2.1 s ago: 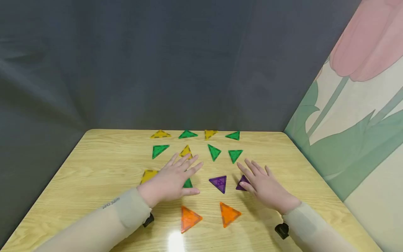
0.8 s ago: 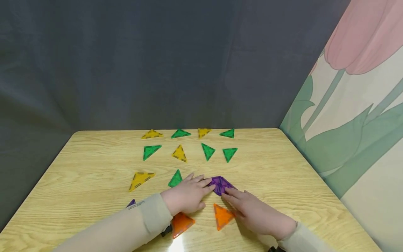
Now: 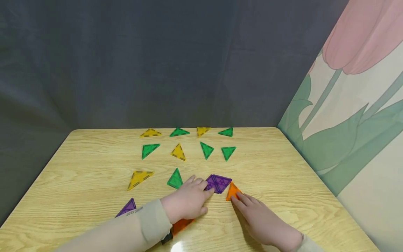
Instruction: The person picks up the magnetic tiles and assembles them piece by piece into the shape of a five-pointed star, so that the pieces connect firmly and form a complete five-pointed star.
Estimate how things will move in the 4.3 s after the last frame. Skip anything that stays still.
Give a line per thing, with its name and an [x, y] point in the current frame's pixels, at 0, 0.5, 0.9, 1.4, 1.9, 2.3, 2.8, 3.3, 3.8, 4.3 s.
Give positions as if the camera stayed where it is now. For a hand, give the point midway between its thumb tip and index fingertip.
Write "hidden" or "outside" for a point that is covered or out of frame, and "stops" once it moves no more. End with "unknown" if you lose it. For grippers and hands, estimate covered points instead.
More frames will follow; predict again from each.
purple triangle tile: [128, 207] [128, 207] [128, 207] [128, 207] [128, 207] [132, 212] [136, 216] [197, 238] [234, 221] [235, 203]
orange triangle tile: [181, 225] [181, 225] [189, 221] [212, 206] [212, 200] [208, 198] stops
left hand: [216, 200] [196, 217] [188, 240] [214, 224] [215, 218] [171, 209] [140, 236] outside [241, 241] [247, 228]
right hand: [240, 207] [237, 203] [237, 202] [237, 202] [237, 202] [237, 203] [237, 204] [241, 201] [247, 197] [245, 198]

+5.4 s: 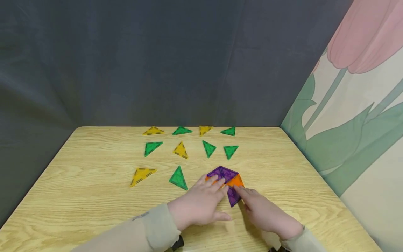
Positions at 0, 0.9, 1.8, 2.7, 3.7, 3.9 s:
orange triangle tile: [237, 182] [233, 175] [233, 175] [233, 175] hidden hidden
yellow triangle tile: [142, 175] [145, 174] [142, 178] [154, 186] stops
green triangle tile: [178, 178] [178, 178] [172, 179] [165, 180] stops
left hand: [232, 200] [146, 176] [140, 179] [151, 188] [150, 144] [152, 148]
right hand: [244, 195] [203, 173] [184, 179] [177, 189] [188, 149] [185, 152]

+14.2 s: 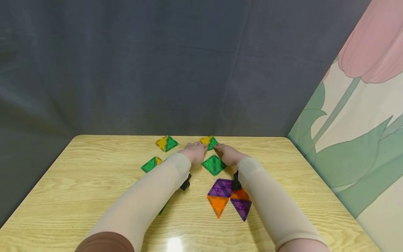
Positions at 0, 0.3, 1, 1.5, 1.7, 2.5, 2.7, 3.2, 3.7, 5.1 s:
purple triangle tile: [217, 190] [217, 190] [217, 190] [210, 203] [201, 211] [194, 216] [194, 216] [194, 216] [194, 216] [192, 214]
purple triangle tile: [227, 185] [227, 185] [227, 185] [219, 197] [210, 205] [206, 209] stops
purple triangle tile: [242, 207] [242, 207] [242, 207] [234, 220] [225, 231] [222, 234] [222, 234] [222, 234] [222, 234] [217, 235]
orange triangle tile: [240, 195] [240, 195] [240, 195] [229, 204] [221, 212] [220, 216] stops
orange triangle tile: [218, 205] [218, 205] [218, 205] [210, 221] [199, 231] [194, 236] [194, 236] [194, 236] [194, 236] [191, 233]
left hand: [210, 151] [212, 154] [219, 179] [210, 218] [201, 227] [180, 215] [181, 216] [180, 214] [179, 213] [188, 217]
right hand: [221, 149] [220, 148] [246, 174] [242, 215] [234, 224] [248, 216] [246, 215] [245, 215] [245, 214] [239, 214]

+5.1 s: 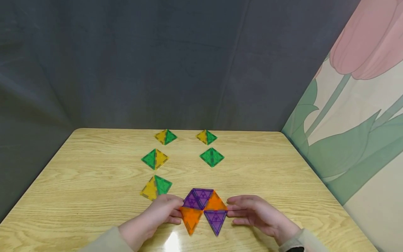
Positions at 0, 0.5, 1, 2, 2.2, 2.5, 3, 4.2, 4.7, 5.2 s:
orange triangle tile: [191, 218] [193, 220] [194, 221] [195, 220] [195, 219] [196, 219] [196, 218] [199, 216] [200, 212] [199, 212]
right hand: [236, 201] [230, 203] [229, 206] [231, 207] [231, 208] [230, 208] [229, 209] [229, 210] [229, 205] [229, 204]

